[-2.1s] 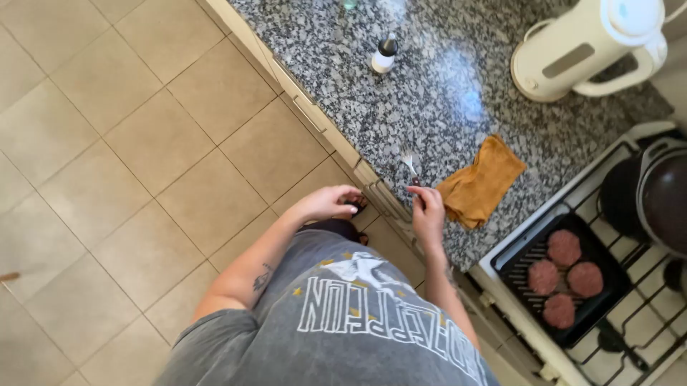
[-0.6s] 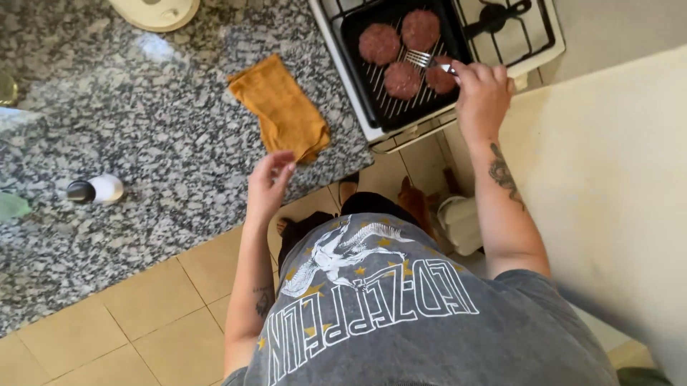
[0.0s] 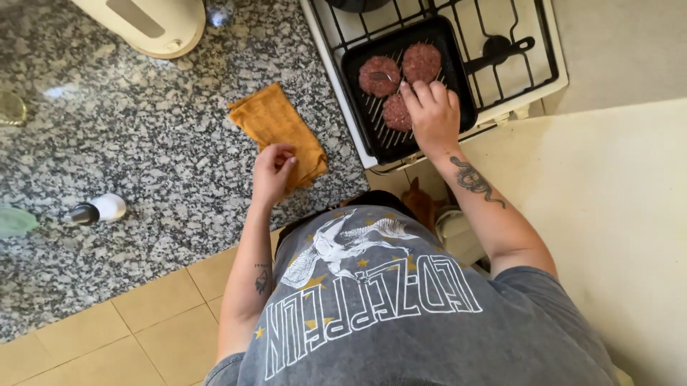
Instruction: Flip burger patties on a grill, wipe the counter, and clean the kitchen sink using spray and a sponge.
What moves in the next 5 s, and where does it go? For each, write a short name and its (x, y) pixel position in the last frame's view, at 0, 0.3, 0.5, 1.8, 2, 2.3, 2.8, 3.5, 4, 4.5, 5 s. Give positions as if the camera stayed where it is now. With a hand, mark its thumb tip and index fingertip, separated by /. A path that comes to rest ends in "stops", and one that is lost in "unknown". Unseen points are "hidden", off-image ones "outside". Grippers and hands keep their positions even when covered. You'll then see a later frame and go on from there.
metal fork with dark red handle: (399, 85) (399, 84) (412, 87) (443, 83) (435, 79) (448, 81) (477, 77) (438, 128) (468, 119) (476, 119) (486, 118)
right hand: (409, 100)/(403, 86) (419, 93)/(408, 84) (428, 102)/(426, 88) (456, 106)/(448, 82) (441, 94)/(442, 79) (462, 98)/(462, 86) (495, 102)/(487, 74) (451, 142)/(453, 129) (479, 129)/(474, 122) (484, 137)/(489, 125) (501, 128)/(495, 119)

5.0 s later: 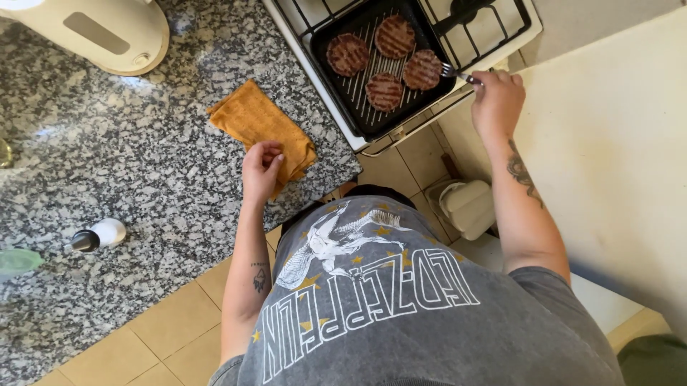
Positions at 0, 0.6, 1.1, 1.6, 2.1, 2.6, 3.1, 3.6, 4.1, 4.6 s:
metal fork with dark red handle: (464, 76) (459, 70) (341, 41) (323, 91) (306, 137) (276, 141) (290, 143) (329, 79) (286, 92) (289, 96)
burger patty: (347, 55) (347, 55) (343, 57) (363, 60) stops
orange cloth: (261, 129) (261, 129) (261, 129) (261, 129) (261, 129) (261, 129) (261, 129) (262, 145) (252, 207) (202, 234)
left hand: (281, 156)/(279, 147) (280, 156)/(278, 146) (280, 157)/(278, 148) (282, 158)/(279, 150) (316, 134)/(322, 130) (292, 151)/(301, 152) (299, 147)/(316, 141) (293, 107)/(256, 90) (292, 192)/(278, 171) (234, 222)/(234, 221)
right hand: (480, 83)/(473, 75) (495, 74)/(467, 64) (355, 38)/(347, 31) unknown

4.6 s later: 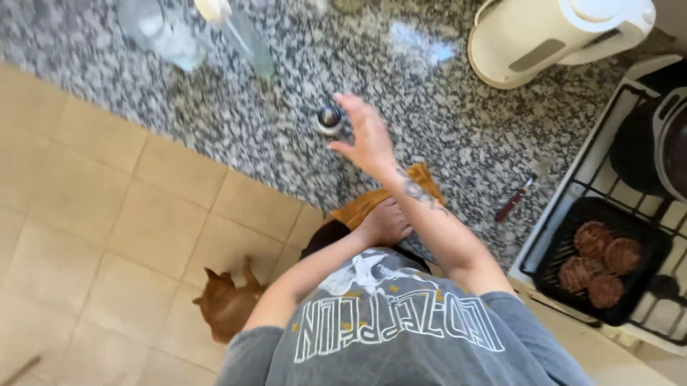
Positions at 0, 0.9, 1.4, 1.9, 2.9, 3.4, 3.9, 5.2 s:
orange cloth: (386, 202) (368, 60) (331, 168) (311, 107) (255, 182) (150, 112) (175, 36) (105, 86)
clear oil bottle: (349, 4) (349, 4) outside outside outside stops
drinking glass with ice: (163, 32) (163, 32) (163, 32) (163, 32) (163, 32) (207, 71) (353, 145) (388, 106)
clear spray bottle with white trigger and blue label: (242, 38) (242, 38) (242, 38) (242, 38) (242, 38) (242, 38) (242, 38) (261, 23)
left hand: (422, 226)/(416, 222) (402, 70)/(408, 43) (363, 194)/(377, 172) (352, 110)/(351, 80) (302, 196)/(313, 182) (190, 135)/(201, 116) (217, 44)/(226, 17) (146, 76)/(140, 50)
right hand: (334, 146)/(340, 101) (423, 72)/(438, 55) outside unknown

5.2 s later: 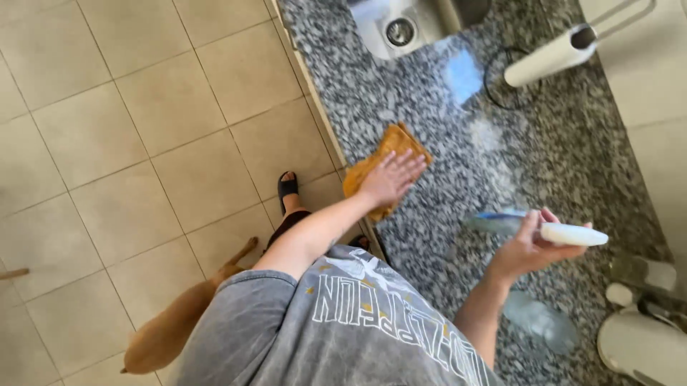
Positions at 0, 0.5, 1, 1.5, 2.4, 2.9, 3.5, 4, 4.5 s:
orange cloth: (386, 169) (341, 86) outside outside outside outside outside stops
clear spray bottle with white trigger and blue label: (526, 226) (408, 96) outside outside outside (399, 11) (432, 130) outside outside
left hand: (415, 184)/(425, 163) (362, 112)/(383, 105) outside outside outside outside outside outside outside
right hand: (539, 214)/(591, 234) (409, 42)/(435, 30) outside outside outside outside (461, 101)/(465, 102) outside outside

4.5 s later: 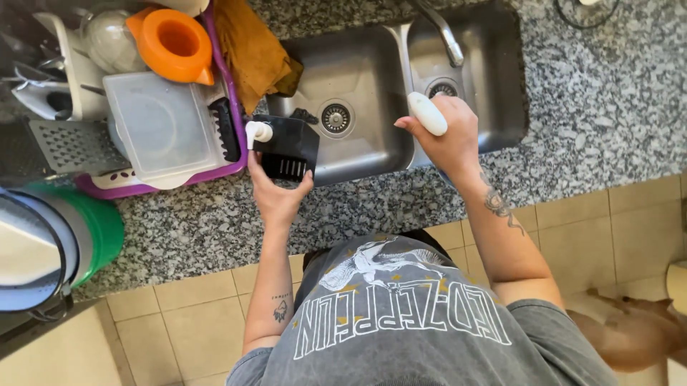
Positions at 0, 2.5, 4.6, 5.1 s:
orange cloth: (251, 54) outside (347, 22) (309, 139)
clear spray bottle with white trigger and blue label: (438, 134) hidden hidden (643, 181)
black soap dispenser with white pump: (283, 148) (570, 143) stops
left hand: (323, 179)/(271, 142) outside (379, 18)/(391, 15) (351, 128)/(352, 130)

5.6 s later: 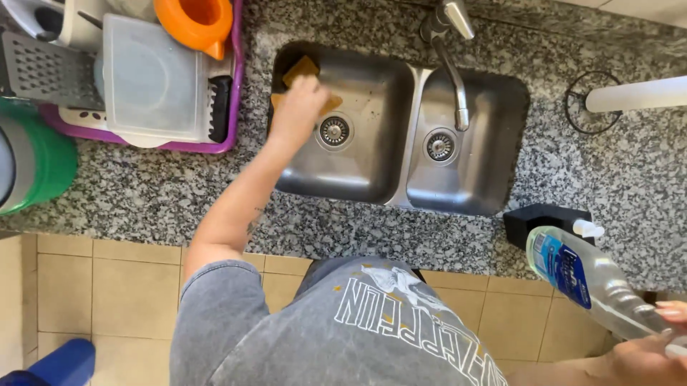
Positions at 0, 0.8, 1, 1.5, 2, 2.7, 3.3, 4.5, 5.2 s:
orange cloth: (304, 102) outside (381, 13) (414, 45) (428, 67) (429, 60) (461, 115) (378, 86) (418, 35)
clear spray bottle with white trigger and blue label: (601, 284) (593, 269) (590, 260) (600, 279) (612, 290) (629, 337) outside (642, 304) (620, 329)
left hand: (324, 108)/(322, 101) (320, 7)/outside (378, 33)/(384, 7) (411, 36)/(418, 18) (411, 58)/(447, 35) (429, 30)/(440, 36) (486, 90)/(488, 99) (383, 67)/(396, 59) (414, 48)/(428, 38)
right hand: outside/(666, 324) (678, 325)/(653, 298) (665, 314)/(647, 289) (675, 339)/(667, 302) (683, 356)/(679, 315) outside/(680, 359) outside (681, 342)/(678, 308) (655, 375)/(663, 348)

